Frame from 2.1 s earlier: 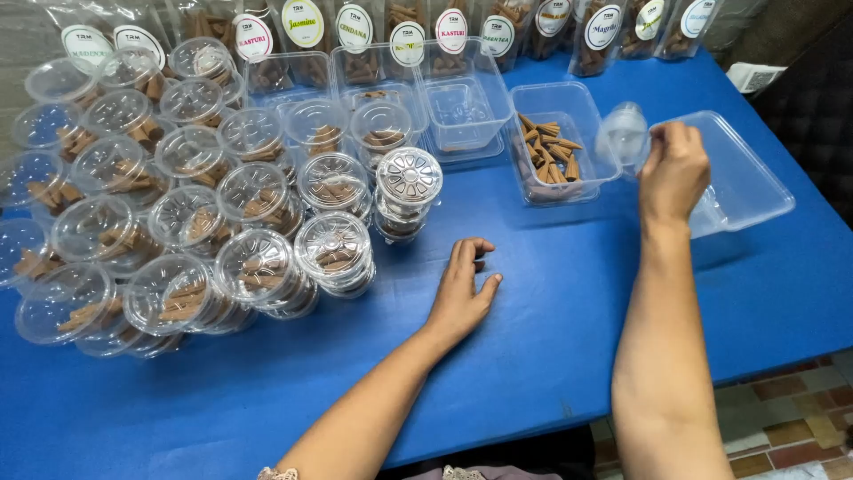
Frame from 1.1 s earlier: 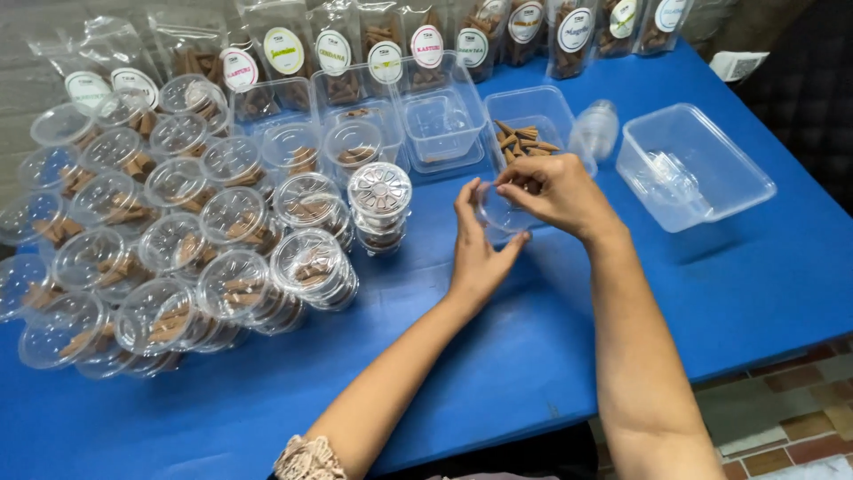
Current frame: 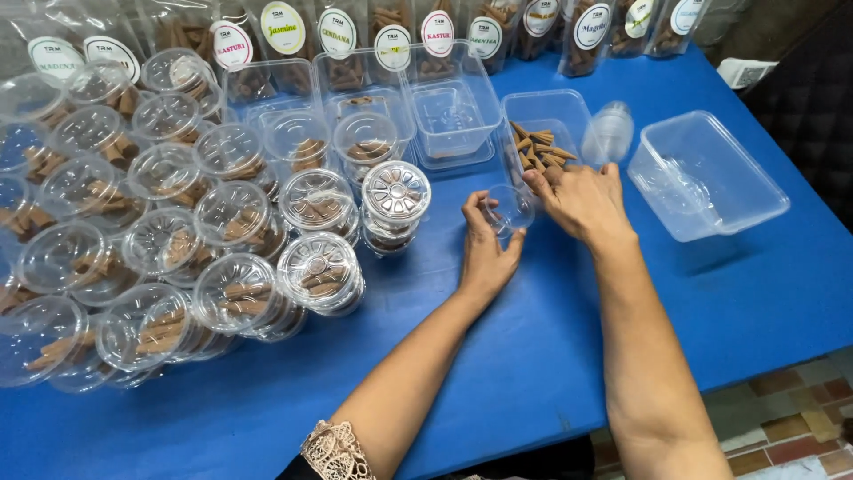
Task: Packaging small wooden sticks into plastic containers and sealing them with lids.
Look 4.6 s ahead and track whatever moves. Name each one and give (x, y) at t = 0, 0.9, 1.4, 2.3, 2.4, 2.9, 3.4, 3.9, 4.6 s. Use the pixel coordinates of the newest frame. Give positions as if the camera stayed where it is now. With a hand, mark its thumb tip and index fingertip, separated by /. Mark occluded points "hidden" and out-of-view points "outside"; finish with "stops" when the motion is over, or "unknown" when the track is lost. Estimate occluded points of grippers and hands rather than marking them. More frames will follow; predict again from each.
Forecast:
small brown wooden cone: hidden hidden hidden (552, 170) (553, 166) (500, 208) (498, 215) stops
right hand: (527, 173)/(548, 192) (525, 169)/(543, 193) (527, 169)/(538, 204) (548, 179)/(548, 171) (550, 170)/(546, 161) (494, 208)/(491, 197) (518, 167)/(522, 168) (532, 167)/(540, 199) (532, 200)/(533, 191)

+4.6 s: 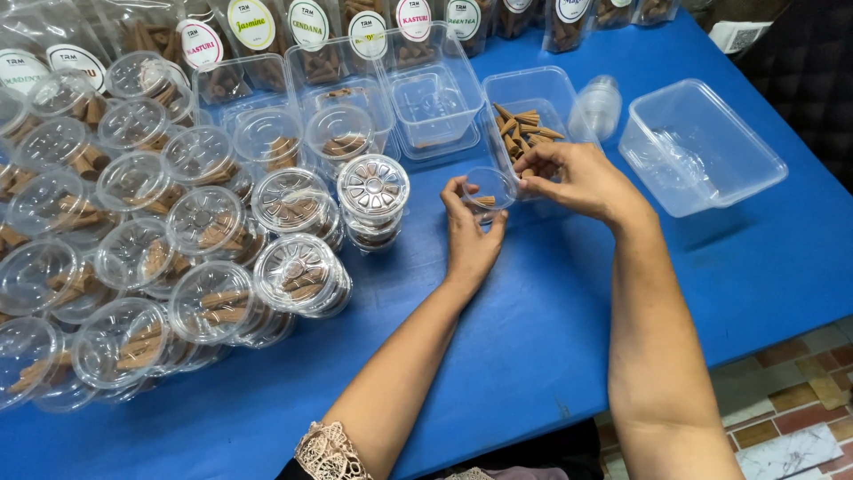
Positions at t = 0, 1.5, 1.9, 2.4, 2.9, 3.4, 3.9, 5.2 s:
small brown wooden cone: (524, 173) (483, 195) stops
right hand: (519, 185)/(519, 176) (482, 194)/(485, 197) (471, 194)/(497, 215) (470, 195)/(500, 215) (535, 139)/(538, 172) (515, 151)/(533, 184) (517, 152)/(530, 185) (547, 153)/(543, 140)

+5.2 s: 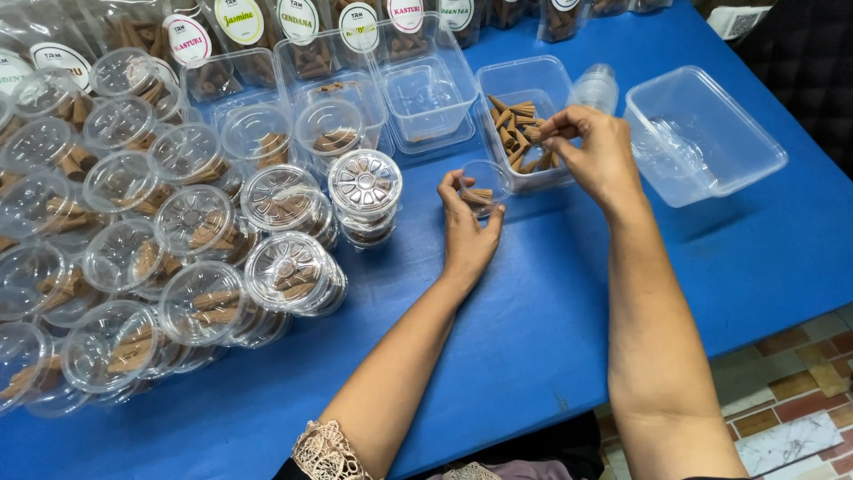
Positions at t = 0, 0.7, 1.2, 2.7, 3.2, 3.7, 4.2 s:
small brown wooden cone: (537, 135) (496, 152) (483, 187) stops
right hand: (543, 145)/(539, 132) (496, 168)/(486, 147) (483, 194)/(483, 193) (555, 134)/(566, 147) (528, 147)/(547, 181) (525, 141)/(554, 187) (538, 153)/(537, 154)

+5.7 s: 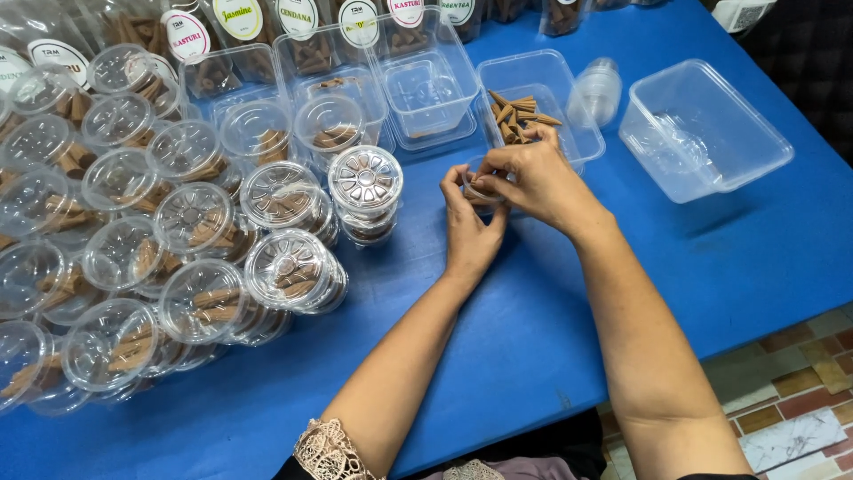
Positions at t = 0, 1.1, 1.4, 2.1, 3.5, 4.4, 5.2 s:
round clear plastic lid: hidden hidden hidden hidden hidden (685, 142) (554, 122)
small brown wooden cone: hidden hidden hidden (480, 169) (478, 182) (477, 183) (470, 187)
right hand: (479, 184)/(486, 184) (531, 133)/(545, 165) (533, 136)/(549, 169) (490, 168)/(489, 162) (556, 104)/(554, 112) (678, 163)/(682, 131) (585, 120)/(565, 107)

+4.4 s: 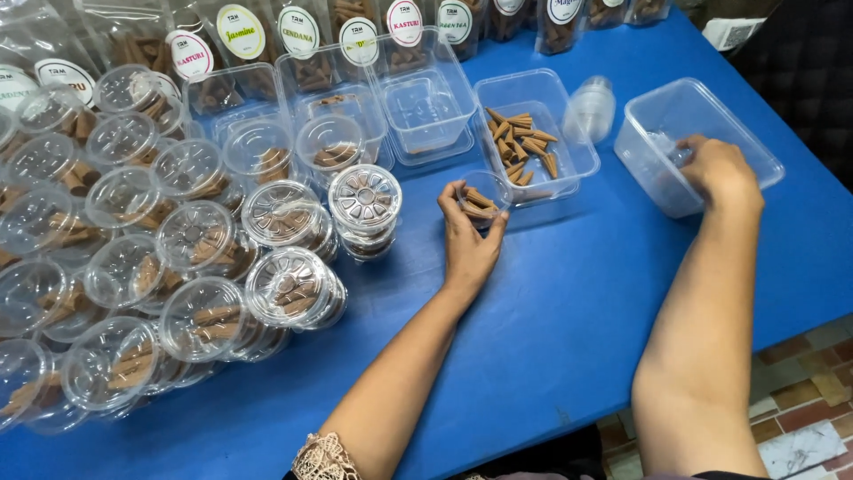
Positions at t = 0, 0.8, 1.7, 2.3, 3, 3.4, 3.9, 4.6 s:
small clear plastic cup: (481, 199) (472, 204) (465, 229) (461, 226) (461, 227) (463, 230) (456, 231) (459, 237)
round clear plastic lid: (681, 157) (552, 140) (466, 223) (459, 220) (459, 223) (463, 227) (456, 228) (457, 233)
left hand: (504, 213)/(464, 184) (499, 216)/(453, 188) (481, 236)/(451, 213) (451, 224)/(446, 209) (453, 225)/(447, 209) (451, 222)/(450, 206) (442, 218)/(445, 205) (438, 220)/(445, 213)
right hand: (674, 178)/(678, 147) (583, 139)/(563, 126) (465, 202)/(457, 195) (459, 193)/(452, 191) (463, 190)/(461, 195) (469, 192)/(470, 203) (465, 223)/(466, 206) (473, 221)/(471, 212)

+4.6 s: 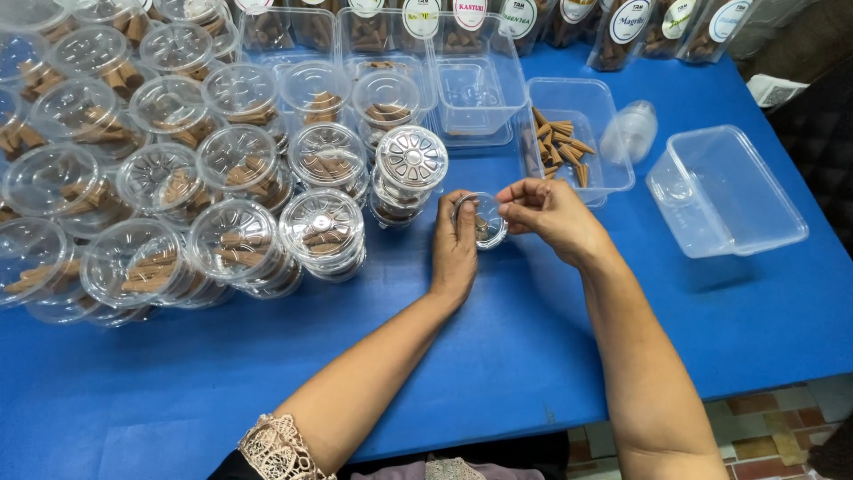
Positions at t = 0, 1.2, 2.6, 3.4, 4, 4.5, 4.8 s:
small clear plastic cup: (481, 223) (486, 230) (493, 240) (490, 225) (492, 212) (496, 226) (489, 218)
round clear plastic lid: (480, 219) (485, 227) (493, 237) (490, 222) (492, 210) (496, 223) (489, 215)
right hand: (498, 210)/(498, 201) (493, 204)/(492, 207) (492, 204)/(496, 216) (506, 201)/(505, 210) (510, 190)/(503, 189) (503, 200)/(498, 201) (507, 191)/(504, 199)

